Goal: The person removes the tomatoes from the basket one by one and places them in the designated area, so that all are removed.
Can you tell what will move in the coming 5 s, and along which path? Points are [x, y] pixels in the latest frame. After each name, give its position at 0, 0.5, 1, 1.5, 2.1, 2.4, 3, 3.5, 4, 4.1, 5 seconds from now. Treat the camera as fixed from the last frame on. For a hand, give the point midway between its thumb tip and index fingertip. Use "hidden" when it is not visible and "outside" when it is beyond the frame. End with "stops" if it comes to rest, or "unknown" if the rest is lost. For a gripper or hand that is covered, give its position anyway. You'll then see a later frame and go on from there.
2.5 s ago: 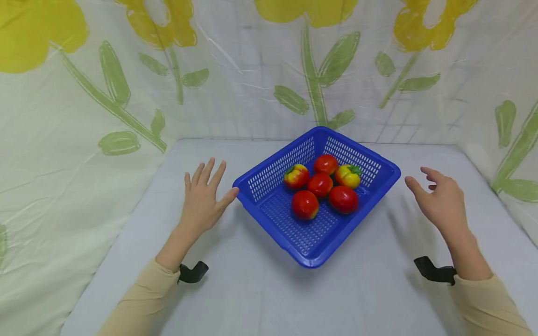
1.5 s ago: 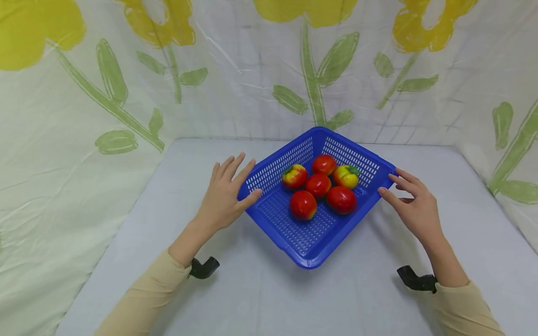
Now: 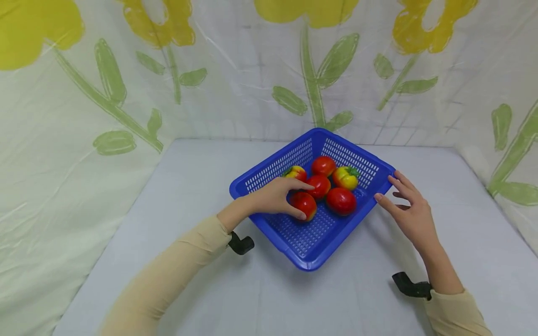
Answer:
red and yellow tomato: [304, 206] [305, 207] [305, 207] [301, 208] [299, 206] [300, 204] [298, 196] [292, 192] [276, 176] [272, 173] [225, 164]
left hand: [307, 202] [306, 207] [306, 207] [301, 207] [299, 206] [300, 204] [298, 196] [291, 191] [274, 175] [270, 172] [221, 163]

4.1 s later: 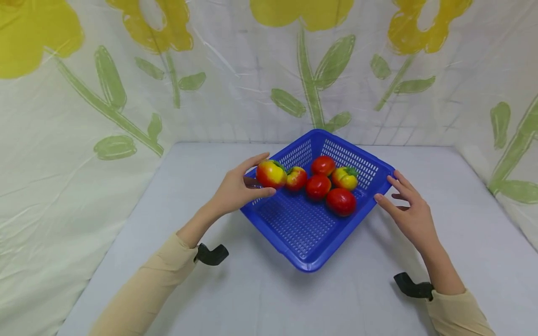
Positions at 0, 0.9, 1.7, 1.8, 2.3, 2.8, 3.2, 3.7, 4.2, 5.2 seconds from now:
red and yellow tomato: [271, 175] [224, 166] [204, 181] [202, 183] [202, 191] [203, 194] stops
left hand: [269, 173] [219, 165] [198, 179] [198, 181] [197, 189] [197, 193] [198, 196] [197, 194] [197, 193] [247, 166]

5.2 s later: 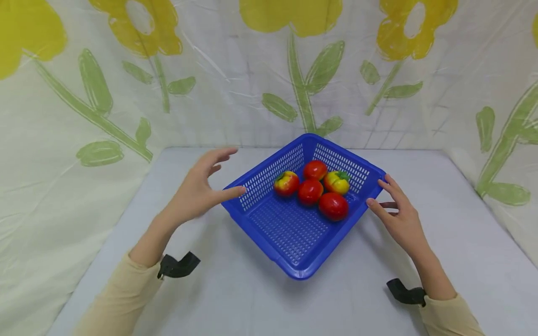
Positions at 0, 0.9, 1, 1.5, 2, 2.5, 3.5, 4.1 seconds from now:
red and yellow tomato: [334, 206] [334, 206] [334, 206] [334, 206] [333, 210] [333, 211] [336, 206] [338, 182]
left hand: [237, 171] [326, 181] [332, 186] [339, 199] [333, 207] [333, 212] [336, 206] [338, 180]

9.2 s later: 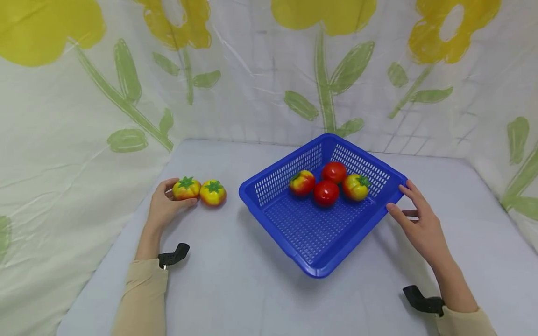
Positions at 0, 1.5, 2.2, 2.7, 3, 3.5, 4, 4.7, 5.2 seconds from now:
left hand: [182, 189] [180, 183] [178, 176] [174, 170] [176, 167] [212, 157] [267, 157] [333, 163] [351, 172]

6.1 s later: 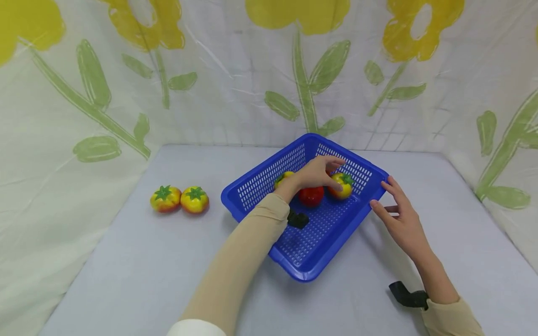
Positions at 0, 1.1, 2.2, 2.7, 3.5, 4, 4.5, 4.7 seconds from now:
red and yellow tomato: [340, 187] [350, 192] [347, 196] [347, 196] [348, 188] [349, 174] [335, 154] [324, 154]
left hand: [342, 175] [344, 187] [343, 192] [344, 193] [344, 185] [345, 172] [331, 154] [319, 153]

